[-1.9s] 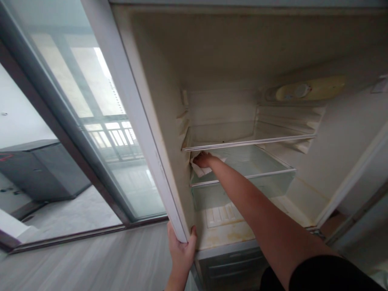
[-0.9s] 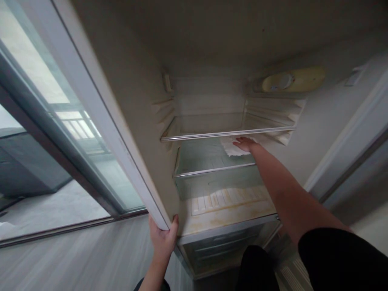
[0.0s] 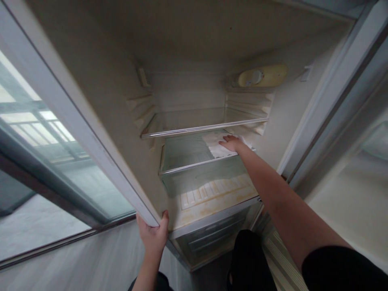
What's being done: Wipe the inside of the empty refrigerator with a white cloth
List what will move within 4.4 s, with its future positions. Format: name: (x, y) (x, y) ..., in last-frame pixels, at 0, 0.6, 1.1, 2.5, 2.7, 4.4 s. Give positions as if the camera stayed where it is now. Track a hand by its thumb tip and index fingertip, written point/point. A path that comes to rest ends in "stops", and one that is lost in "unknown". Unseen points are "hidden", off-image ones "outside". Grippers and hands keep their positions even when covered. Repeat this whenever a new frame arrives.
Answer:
white cleaning cloth: (220, 145) (209, 152) (192, 154) (216, 147) (202, 156) (218, 139)
right hand: (219, 142)/(222, 138) (204, 148)/(207, 141) (187, 148)/(189, 141) (210, 145)/(212, 140) (197, 153)/(197, 146) (214, 135)/(217, 131)

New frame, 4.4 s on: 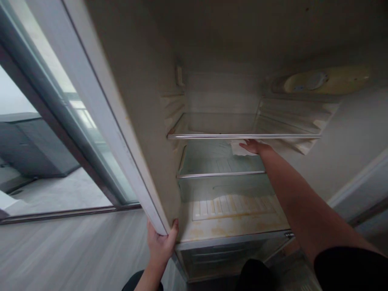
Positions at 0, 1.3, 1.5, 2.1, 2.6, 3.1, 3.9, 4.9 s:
white cleaning cloth: (243, 148) (209, 176) (253, 173) (174, 197) (178, 183) (187, 212) (276, 205) hidden
right hand: (239, 143)/(243, 139) (208, 181)/(208, 168) (248, 172)/(249, 164) (172, 222)/(168, 190) (159, 212)/(167, 175) (183, 219)/(176, 205) (270, 214)/(271, 203) unknown

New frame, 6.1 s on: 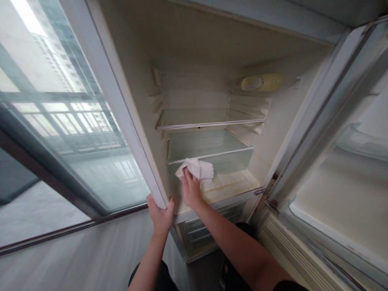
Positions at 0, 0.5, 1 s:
white cleaning cloth: (196, 170) (194, 180) (225, 176)
right hand: (185, 178)/(184, 168) (187, 190)/(186, 185) (224, 171)/(225, 173)

